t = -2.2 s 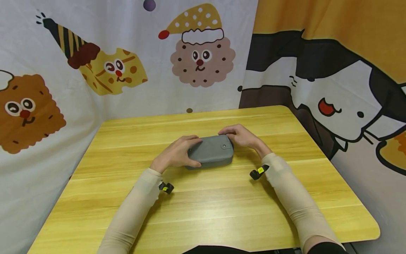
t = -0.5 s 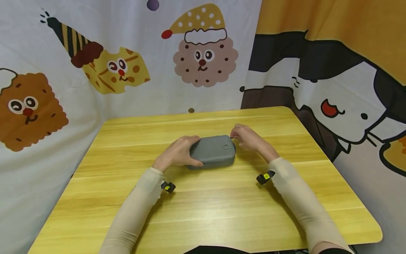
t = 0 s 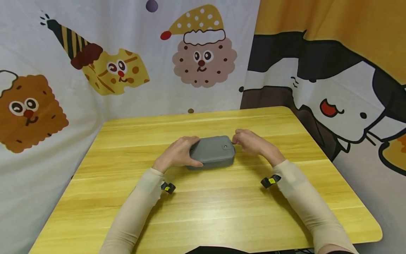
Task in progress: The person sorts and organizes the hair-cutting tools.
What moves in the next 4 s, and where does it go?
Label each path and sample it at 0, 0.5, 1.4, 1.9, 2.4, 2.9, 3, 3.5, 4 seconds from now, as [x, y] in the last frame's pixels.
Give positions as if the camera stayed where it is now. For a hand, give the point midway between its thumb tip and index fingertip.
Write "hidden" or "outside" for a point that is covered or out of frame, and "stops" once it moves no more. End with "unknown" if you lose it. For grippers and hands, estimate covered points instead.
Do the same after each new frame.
right hand: [239, 144] [246, 151] [245, 155] [240, 162] [237, 160] [230, 161] [227, 161] [216, 163] [211, 165]

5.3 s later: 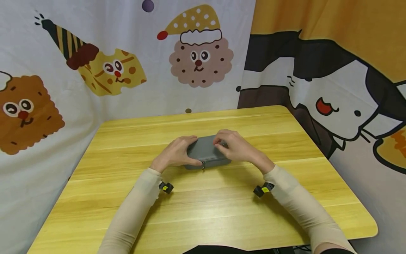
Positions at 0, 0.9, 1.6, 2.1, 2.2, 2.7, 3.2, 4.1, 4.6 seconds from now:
right hand: [215, 146] [225, 143] [223, 146] stops

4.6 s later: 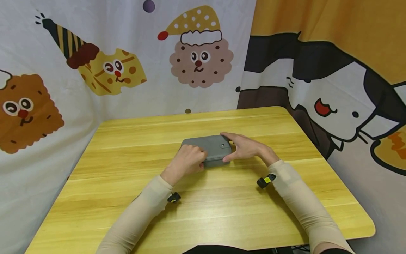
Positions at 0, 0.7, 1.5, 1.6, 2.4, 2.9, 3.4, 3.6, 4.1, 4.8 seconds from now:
left hand: [200, 162] [199, 165] [190, 165] [189, 165] [191, 165] [183, 162] [179, 161] stops

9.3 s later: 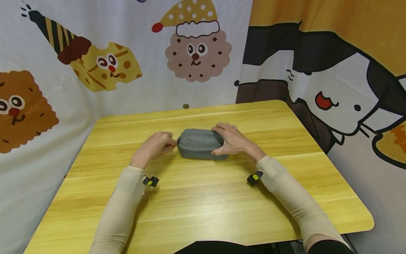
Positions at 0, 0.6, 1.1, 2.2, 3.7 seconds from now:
left hand: [175, 148] [176, 148] [178, 151] [177, 144] [189, 130]

